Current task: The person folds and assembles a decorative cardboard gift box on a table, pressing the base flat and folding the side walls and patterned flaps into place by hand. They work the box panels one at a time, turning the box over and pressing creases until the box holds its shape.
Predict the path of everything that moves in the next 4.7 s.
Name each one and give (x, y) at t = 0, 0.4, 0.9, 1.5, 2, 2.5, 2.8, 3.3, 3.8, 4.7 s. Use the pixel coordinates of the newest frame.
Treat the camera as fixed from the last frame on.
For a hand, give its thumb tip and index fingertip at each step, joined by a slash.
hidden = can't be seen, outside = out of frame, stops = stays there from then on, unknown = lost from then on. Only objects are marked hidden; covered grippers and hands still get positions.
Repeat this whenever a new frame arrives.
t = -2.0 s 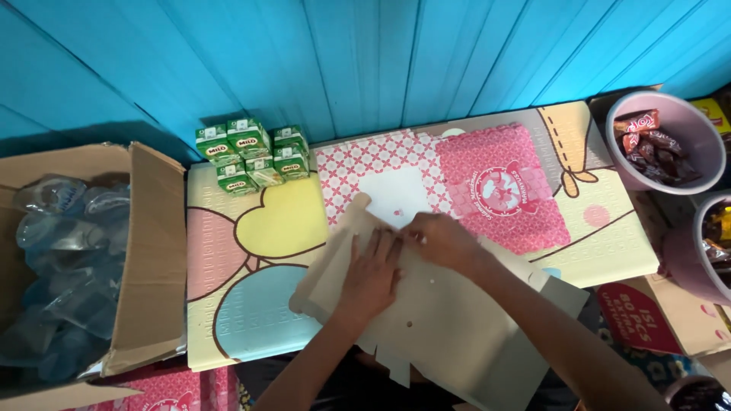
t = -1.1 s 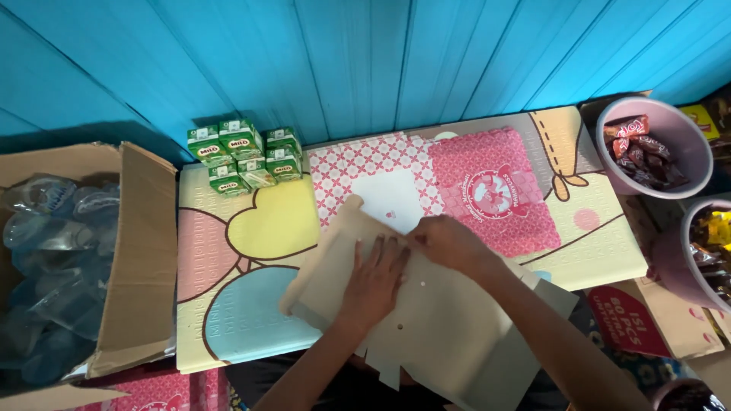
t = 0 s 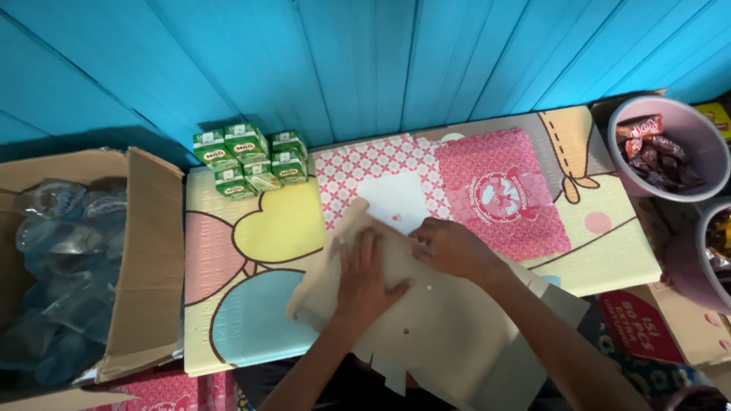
left hand: (411, 287)/(382, 240) (411, 280)/(367, 237) (411, 284)/(365, 231) (410, 285)/(365, 231) (409, 283)/(365, 233) (410, 281)/(366, 232) (411, 281)/(365, 232) (411, 284)/(367, 234) (413, 284)/(367, 235) (392, 282)/(366, 241)
right hand: (416, 253)/(415, 246) (367, 242)/(371, 233) (356, 243)/(359, 227) (363, 244)/(370, 234) (379, 236)/(382, 240) (391, 236)/(399, 244) (402, 237)/(412, 247) (412, 238)/(422, 246) (425, 252)/(433, 255) (400, 228)/(393, 210)

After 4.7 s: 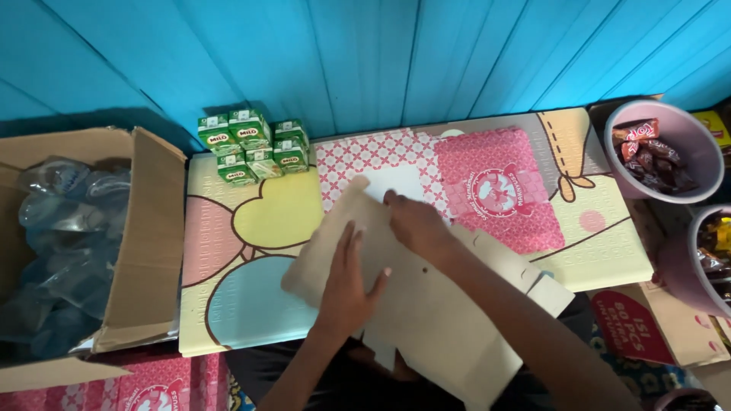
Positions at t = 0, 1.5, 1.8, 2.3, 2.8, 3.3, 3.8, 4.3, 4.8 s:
flat cardboard gift box with pink patterned outside: (420, 292) (382, 243) stops
left hand: (387, 270)/(363, 228) (443, 318)/(440, 287) (436, 286)/(428, 273) (428, 271)/(420, 266) stops
right hand: (397, 219)/(391, 201) (477, 285)/(464, 278) (489, 299)/(486, 279) (437, 321)/(437, 286) (433, 310)/(436, 280) (444, 309)/(449, 280) (455, 305)/(458, 276) (461, 302)/(467, 271) (467, 300)/(474, 268)

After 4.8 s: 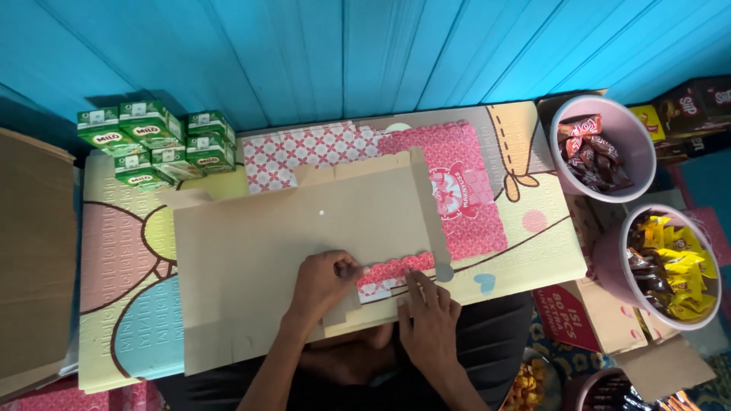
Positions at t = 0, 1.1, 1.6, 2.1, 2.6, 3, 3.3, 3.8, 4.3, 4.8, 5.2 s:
flat cardboard gift box with pink patterned outside: (313, 256) (317, 258) (316, 266) (315, 269) (317, 263) (321, 263) stops
left hand: (362, 276)/(355, 273) (362, 287)/(359, 287) (383, 327)/(373, 336) (363, 306)/(377, 324) (367, 300)/(379, 327) (372, 299)/(384, 322) (372, 299)/(384, 323) (378, 300)/(389, 314) (378, 298)/(384, 333) (364, 298)/(381, 315) (362, 297)/(382, 322)
right hand: (401, 306)/(409, 273) (412, 315)/(404, 315) (436, 289)/(419, 296) (438, 296)/(415, 306) (433, 288)/(418, 301) (431, 287)/(415, 299) (424, 285)/(409, 301) (414, 288)/(403, 310) (398, 292)/(393, 320) stops

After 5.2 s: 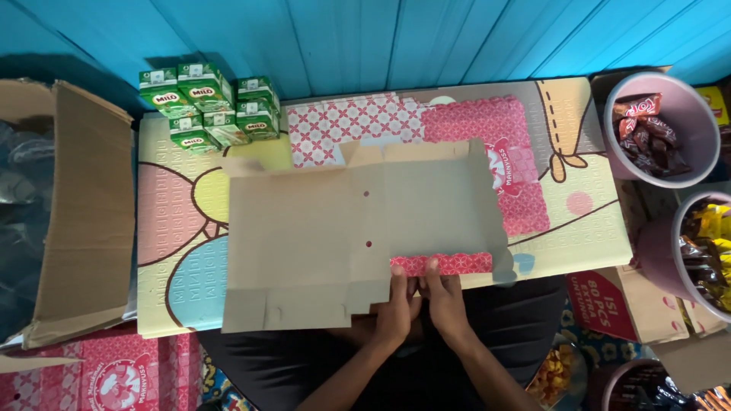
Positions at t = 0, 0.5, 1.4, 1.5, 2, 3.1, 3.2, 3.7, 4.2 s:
flat cardboard gift box with pink patterned outside: (363, 229) (357, 229) (342, 230) (341, 230) (342, 226) (333, 217) (334, 216) (336, 210) (338, 204)
left hand: (397, 266)/(416, 292) (408, 266)/(419, 286) (414, 263)/(420, 282) (416, 263)/(424, 280) (430, 274)/(433, 293) (373, 249)/(363, 212) (373, 249)/(362, 212) (373, 250)/(366, 209) (375, 245)/(367, 207)
right hand: (436, 261)/(425, 292) (437, 264)/(425, 294) (451, 258)/(432, 278) (456, 258)/(432, 271) (461, 243)/(438, 259) (381, 270)/(409, 228) (382, 267)/(407, 226) (394, 266)/(418, 226) (591, 328)/(593, 317)

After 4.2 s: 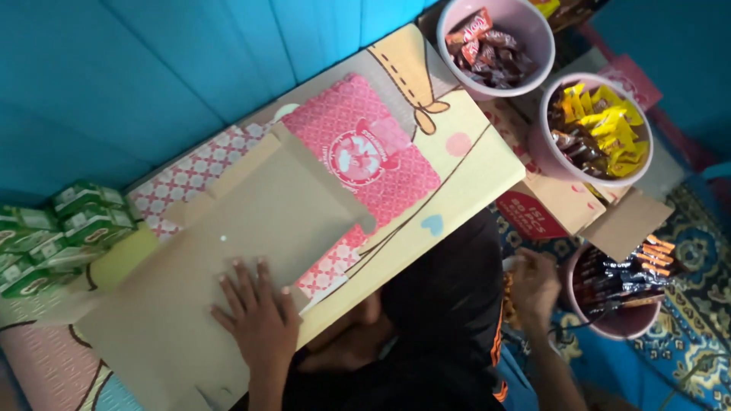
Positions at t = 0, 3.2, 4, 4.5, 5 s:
small orange snack piece: hidden outside (319, 374) (316, 346) (317, 347)
left hand: (287, 295)/(259, 264) (286, 316)/(272, 293) (283, 306)/(280, 295) (291, 314)/(279, 291) (285, 329)/(275, 306)
right hand: (520, 264)/(518, 253) outside/(318, 409) (320, 347)/(323, 342) stops

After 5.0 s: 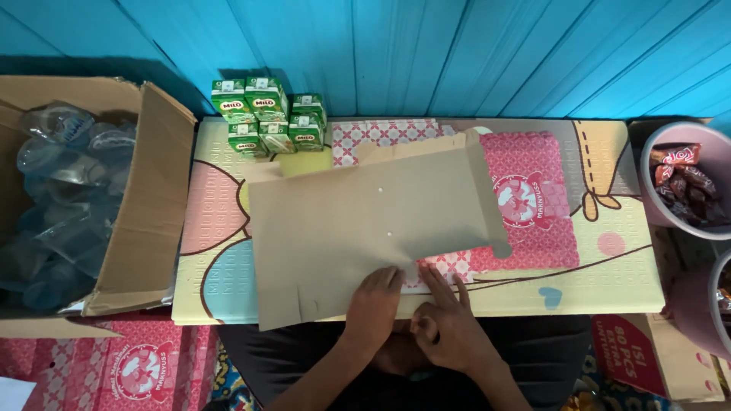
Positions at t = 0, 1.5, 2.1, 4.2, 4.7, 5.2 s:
left hand: (395, 296)/(400, 273) (412, 305)/(411, 269) (409, 297)/(397, 272) (412, 287)/(403, 270) (411, 292)/(401, 268) (403, 289)/(405, 271)

